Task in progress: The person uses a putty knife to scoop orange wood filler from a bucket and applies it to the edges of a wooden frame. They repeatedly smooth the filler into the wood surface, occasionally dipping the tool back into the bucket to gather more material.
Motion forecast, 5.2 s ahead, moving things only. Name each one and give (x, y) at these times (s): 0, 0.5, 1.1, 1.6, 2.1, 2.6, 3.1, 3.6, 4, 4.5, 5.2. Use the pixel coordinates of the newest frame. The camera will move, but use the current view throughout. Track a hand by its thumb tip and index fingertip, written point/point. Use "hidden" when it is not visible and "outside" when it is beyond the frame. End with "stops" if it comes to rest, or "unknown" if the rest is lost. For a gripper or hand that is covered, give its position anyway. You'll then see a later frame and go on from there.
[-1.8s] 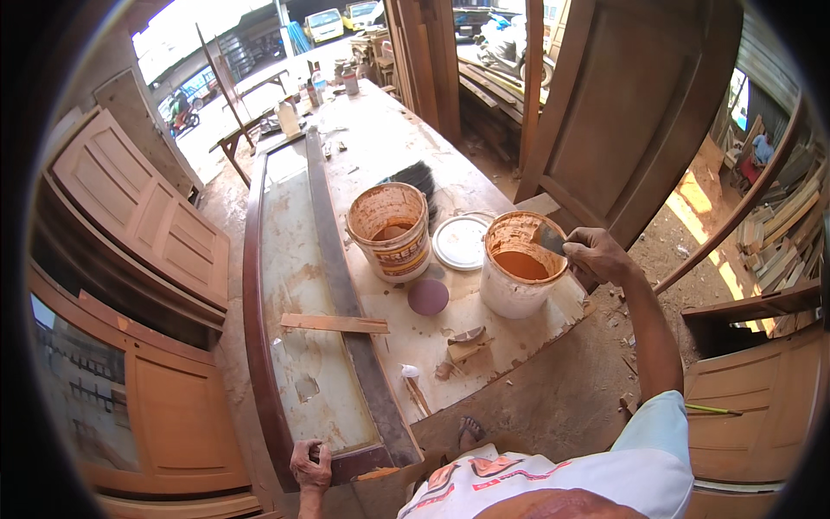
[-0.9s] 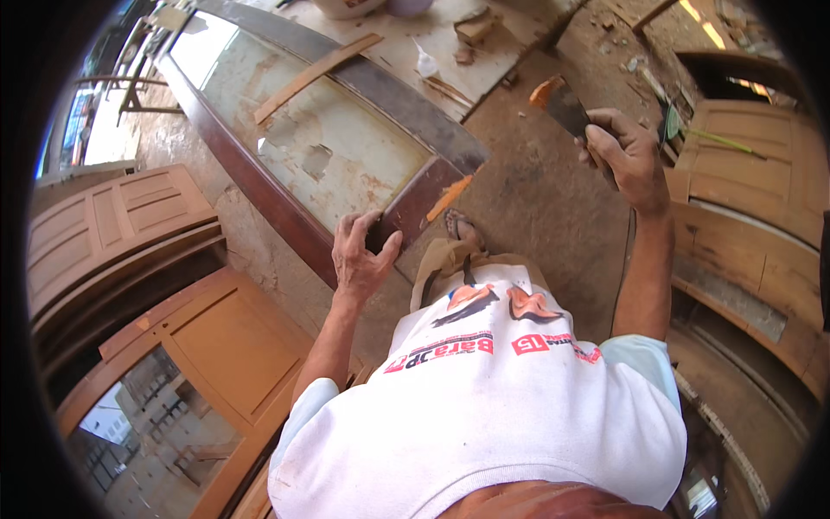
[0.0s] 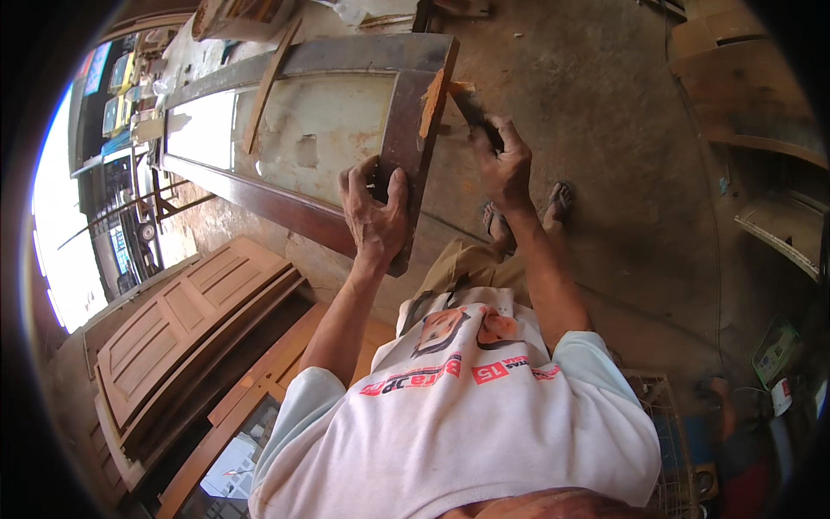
putty knife with wooden handle: (479, 118) (458, 128) (449, 147) (456, 130) (457, 143) (448, 114) (462, 127) (477, 91) (452, 145) (494, 98) (555, 132)
right hand: (477, 131)/(478, 114) (463, 143)/(459, 111) (451, 168)/(454, 135) (455, 155)/(455, 122) (465, 158)/(461, 129) (445, 130)/(448, 108) (461, 142)/(463, 116) (496, 115)/(486, 88) (482, 148)/(460, 126) (493, 112)/(488, 97) (561, 130)/(540, 113)

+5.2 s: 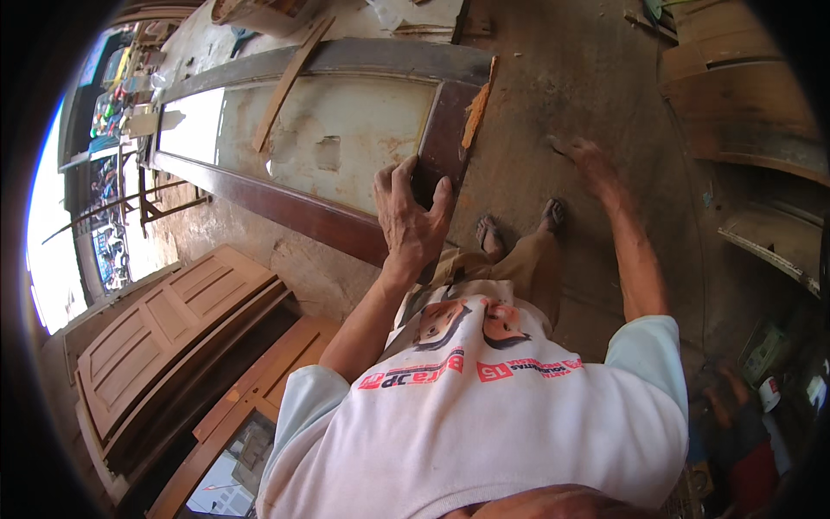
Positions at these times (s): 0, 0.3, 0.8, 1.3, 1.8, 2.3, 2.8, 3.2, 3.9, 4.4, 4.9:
putty knife with wooden handle: (565, 151) (544, 72) (521, 60) (527, 119) (484, 129) (495, 137) (487, 136) (499, 127) (466, 151) (502, 102) (538, 113)
right hand: (571, 150)/(553, 132) (553, 79)/(548, 75) (533, 61)/(532, 49) (528, 127)/(522, 116) (483, 143)/(482, 121) (492, 155)/(494, 131) (485, 157)/(488, 131) (496, 146)/(497, 124) (471, 169)/(469, 145) (504, 112)/(498, 105) (549, 124)/(540, 104)

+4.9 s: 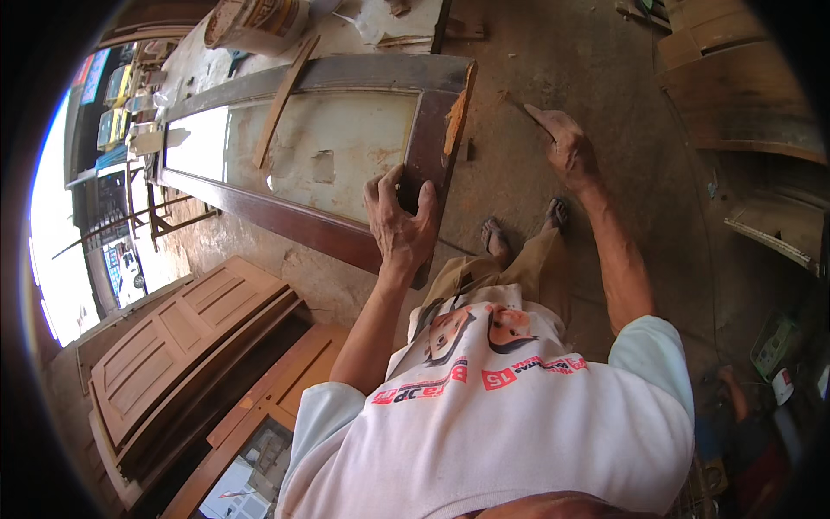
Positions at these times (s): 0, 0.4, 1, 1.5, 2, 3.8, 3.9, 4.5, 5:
putty knife with wooden handle: (527, 113) (514, 97) (554, 104) (544, 98) (524, 67) (529, 91) (534, 108) (479, 155) (459, 147)
left hand: (428, 179)/(401, 160) (426, 181)/(401, 164) (421, 181)/(398, 167) (419, 180)/(398, 167) (424, 183)/(404, 169) (422, 189)/(403, 175) (419, 187)/(403, 174) (404, 190)/(385, 173) (407, 195)/(385, 172)
right hand: (538, 123)/(527, 103) (515, 106)/(530, 117) (569, 117)/(557, 96) (565, 107)/(551, 87) (523, 79)/(520, 57) (536, 90)/(530, 106) (541, 110)/(532, 123) (479, 168)/(474, 150) (456, 167)/(461, 139)

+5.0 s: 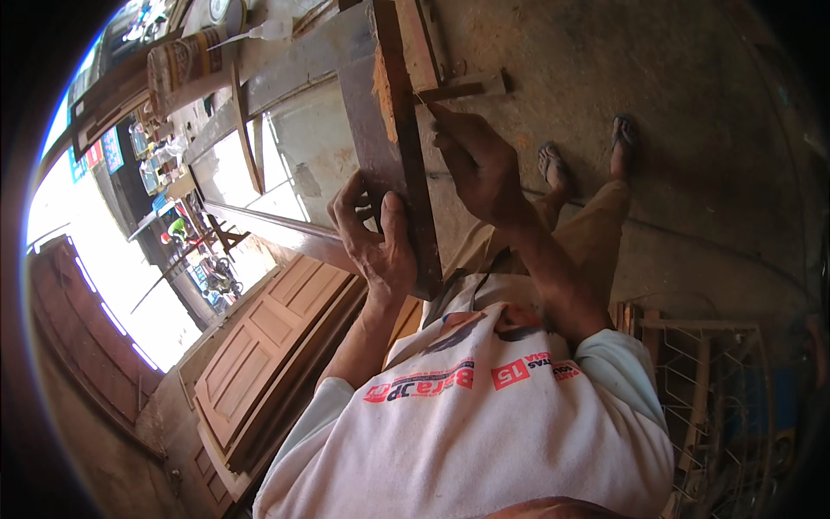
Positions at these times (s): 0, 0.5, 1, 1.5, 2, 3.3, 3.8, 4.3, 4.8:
putty knife with wooden handle: (433, 114) (424, 126) (442, 153) (573, 167) hidden hidden hidden hidden hidden
left hand: (391, 197)/(360, 176) (397, 195)/(363, 174) (390, 195)/(362, 174) (398, 193)/(372, 174) (374, 185)/(368, 175) outside/(185, 9) outside/(177, 0) outside unknown
right hand: (442, 140)/(430, 105) (439, 155)/(426, 110) (449, 177)/(441, 127) (578, 183)/(571, 152) unknown

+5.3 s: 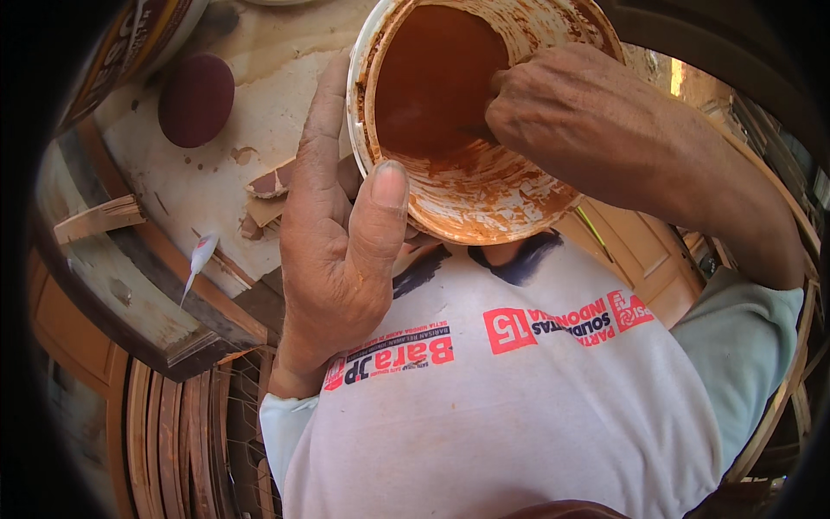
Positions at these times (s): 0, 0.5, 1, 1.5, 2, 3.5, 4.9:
putty knife with wooden handle: (489, 130) (468, 147) (494, 138) (493, 146) (496, 126) (440, 161) (587, 164)
plain white bucket of orange filler: (477, 104) (491, 101) (492, 110) (487, 112) (482, 106) (483, 118) (488, 126)
left hand: (387, 174)/(363, 64) (413, 186)/(366, 77) (429, 209)/(375, 87) (419, 201)/(365, 96) (408, 188)/(380, 95) (375, 136)/(374, 56) (316, 134)/(315, 75)
right hand: (529, 134)/(521, 122) (513, 168)/(508, 152) (535, 146)/(540, 142) (533, 158)/(544, 151) (526, 131)/(538, 118) (453, 181)/(456, 162) (608, 162)/(574, 148)

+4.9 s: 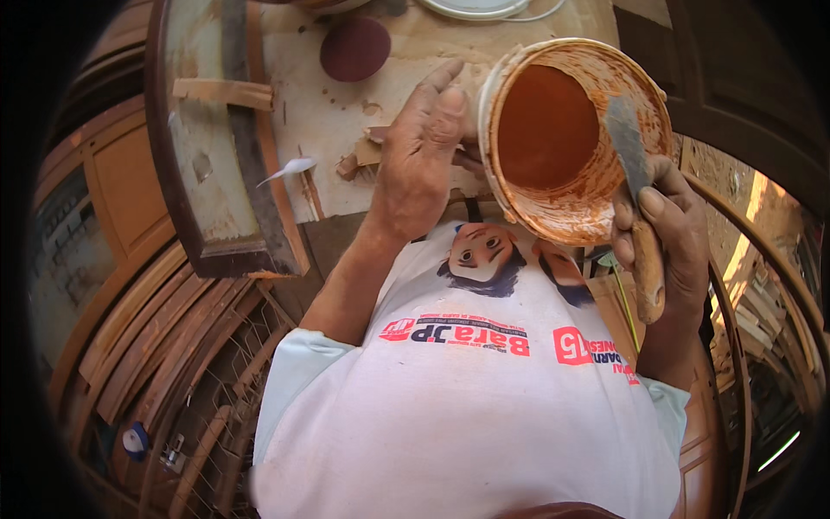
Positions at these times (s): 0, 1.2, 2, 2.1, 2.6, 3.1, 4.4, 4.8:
putty knife with wooden handle: (637, 188) (385, 337) (301, 291) (295, 277) (282, 235) (282, 212) (276, 213) (289, 246)
left hand: (451, 91)/(458, 67) (247, 201)/(234, 170) (264, 138)/(273, 98) (264, 139)/(274, 94) (279, 112)/(304, 79) (281, 127)/(306, 94) stops
right hand: (652, 186)/(630, 177) (390, 350)/(380, 326) (296, 299)/(296, 287) (290, 284)/(294, 272) (272, 237)/(286, 235) (267, 212)/(287, 213) (266, 216)/(282, 219) (274, 243)/(293, 255)

